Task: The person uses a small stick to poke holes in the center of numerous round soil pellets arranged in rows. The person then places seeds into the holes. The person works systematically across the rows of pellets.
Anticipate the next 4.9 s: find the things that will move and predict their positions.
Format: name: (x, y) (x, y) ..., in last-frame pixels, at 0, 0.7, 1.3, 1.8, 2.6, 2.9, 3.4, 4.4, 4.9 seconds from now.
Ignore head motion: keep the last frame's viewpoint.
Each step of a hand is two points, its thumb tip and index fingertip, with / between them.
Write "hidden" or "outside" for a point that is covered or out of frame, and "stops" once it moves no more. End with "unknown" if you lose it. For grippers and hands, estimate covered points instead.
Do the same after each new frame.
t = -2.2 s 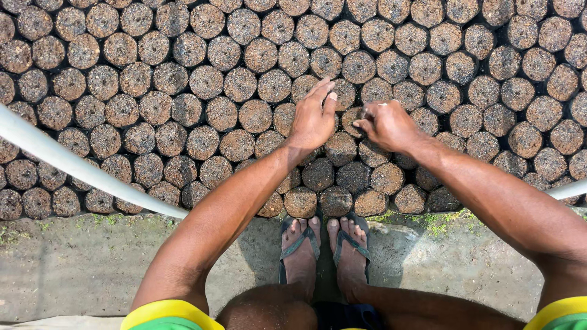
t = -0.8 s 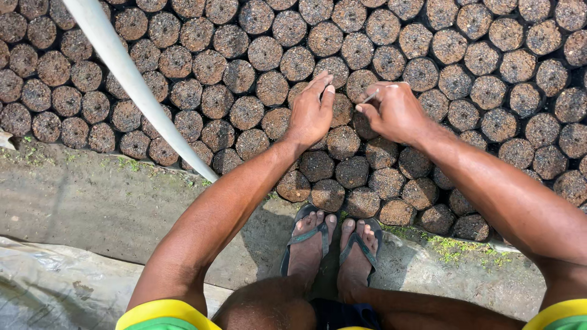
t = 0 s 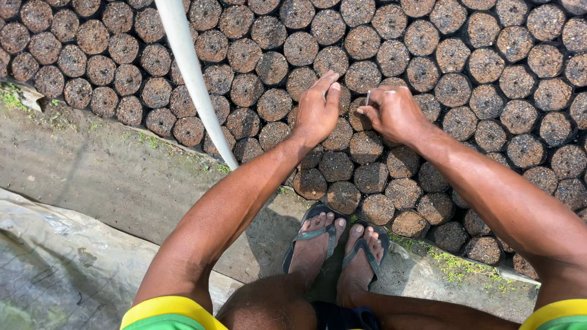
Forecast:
small thin stick: (368, 98) (339, 84) (325, 86) (303, 75) (282, 98) (289, 107) (271, 138) (219, 171) (214, 168)
left hand: (335, 85)/(336, 75) (298, 87)/(298, 77) (276, 95)/(276, 85) (261, 99)/(261, 89) (254, 99)/(255, 88) (239, 128)/(244, 115) (233, 168)/(233, 156) (178, 216)/(181, 206) (192, 202)/(192, 191)
right hand: (361, 110)/(375, 111) (332, 96)/(335, 92) (326, 92)/(331, 96) (302, 83)/(299, 83) (279, 109)/(289, 103) (283, 119)/(285, 116) (264, 147)/(262, 145) (222, 181)/(225, 180) (213, 175)/(213, 172)

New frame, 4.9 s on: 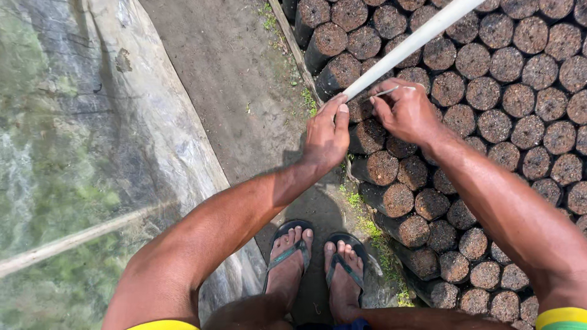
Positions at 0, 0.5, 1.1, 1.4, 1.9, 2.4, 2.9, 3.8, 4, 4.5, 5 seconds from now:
small thin stick: (382, 93) (378, 97) (399, 99) (395, 127) (386, 137) (388, 133) (418, 108) (418, 110) (420, 147) (407, 172) (400, 169)
left hand: (343, 108)/(345, 96) (346, 108)/(349, 96) (356, 116)/(358, 103) (359, 123)/(362, 112) (363, 127)/(366, 116) (364, 128)/(368, 117) (371, 131)/(374, 120) (378, 133)/(381, 122) (377, 137)/(381, 125) (387, 148)/(391, 137) (389, 148)/(392, 139)
right hand: (375, 98)/(375, 96) (370, 104)/(371, 101) (387, 107)/(388, 105) (384, 134)/(386, 130) (377, 144)/(380, 137) (378, 140)/(385, 137) (407, 111)/(407, 113) (406, 116)/(413, 120) (410, 150)/(411, 151) (396, 177)/(396, 173) (389, 176)/(398, 174)

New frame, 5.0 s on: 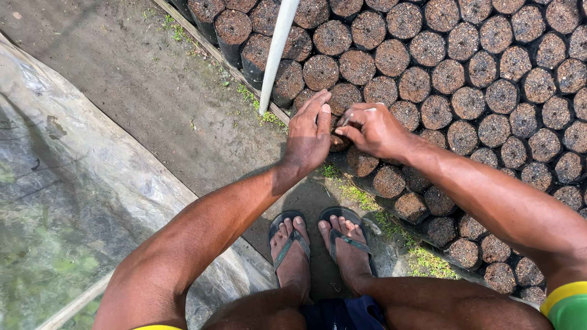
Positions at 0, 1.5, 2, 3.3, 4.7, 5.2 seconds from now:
small thin stick: (347, 120) (372, 57) (362, 68) (386, 133) (386, 125) (374, 126)
left hand: (325, 106)/(327, 95) (336, 97)/(338, 84) (344, 97)/(346, 86) (355, 103)/(359, 92) (359, 112)/(364, 103) (360, 113)/(364, 104)
right hand: (339, 132)/(347, 126) (362, 63)/(364, 64) (357, 76)/(369, 80) (371, 142)/(372, 138) (374, 131)/(375, 126) (362, 133)/(372, 128)

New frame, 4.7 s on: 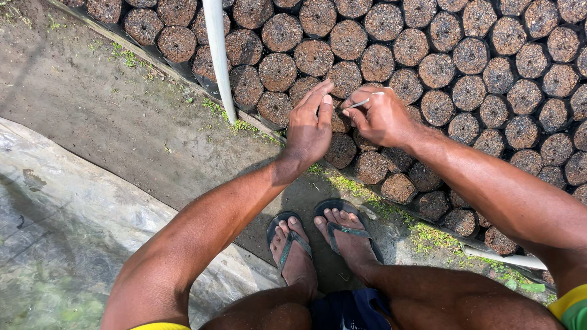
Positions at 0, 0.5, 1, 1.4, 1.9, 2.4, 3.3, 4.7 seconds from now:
small thin stick: (357, 105) (345, 107) (362, 73) (352, 80) (397, 93) (390, 101) (428, 89) (397, 138)
left hand: (326, 97)/(330, 86) (327, 97)/(330, 87) (329, 92)/(333, 81) (331, 93)/(336, 83) (342, 98)/(346, 87) (347, 100)/(352, 90) (362, 100)/(367, 90) (365, 112)/(369, 104)
right hand: (346, 113)/(346, 107) (335, 117)/(344, 109) (352, 78)/(355, 77) (346, 89)/(357, 86) (387, 97)/(386, 97) (377, 106)/(377, 105) (417, 91)/(416, 96) (385, 143)/(385, 139)

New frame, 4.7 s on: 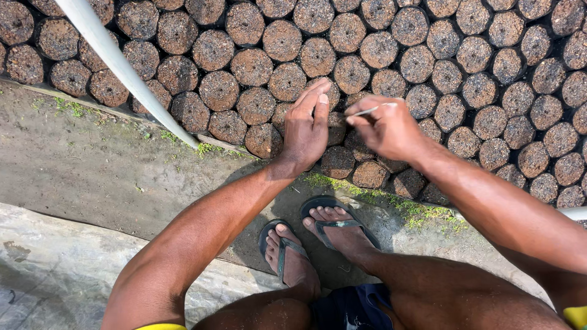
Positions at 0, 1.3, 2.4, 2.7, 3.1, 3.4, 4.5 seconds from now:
small thin stick: (364, 112) (361, 152) (383, 135) (378, 140) (369, 141) (409, 120) (412, 109)
left hand: (323, 95)/(327, 85) (330, 114)/(335, 104) (335, 109)/(340, 99) (340, 110)/(346, 99) (347, 110)/(353, 101) (351, 109)/(356, 100) (359, 109)/(365, 100)
right hand: (353, 120)/(352, 117) (349, 158)/(346, 152) (371, 139)/(371, 136) (371, 144)/(369, 140) (361, 146)/(373, 144) (396, 124)/(399, 122) (397, 113)/(405, 113)

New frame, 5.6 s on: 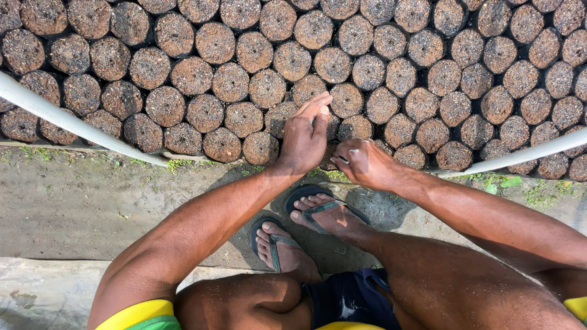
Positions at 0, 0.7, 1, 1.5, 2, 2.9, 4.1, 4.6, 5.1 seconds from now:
small thin stick: (342, 159) (375, 130) (364, 135) (367, 137) (406, 105) (418, 96) (416, 113) (424, 96) (426, 118)
left hand: (324, 109)/(329, 98) (330, 109)/(335, 98) (334, 108)/(338, 99) (343, 109)/(348, 101) (358, 106)/(363, 99) (352, 97)/(358, 90) (334, 64)/(338, 59) (392, 74)/(400, 66) (398, 93)/(403, 89)
right hand: (336, 163)/(338, 158) (366, 134)/(369, 133) (359, 138)/(357, 135) (362, 143)/(360, 134) (396, 108)/(398, 110) (401, 100)/(409, 99) (410, 113)/(406, 109) (412, 100)/(421, 103) (421, 120)/(419, 119)

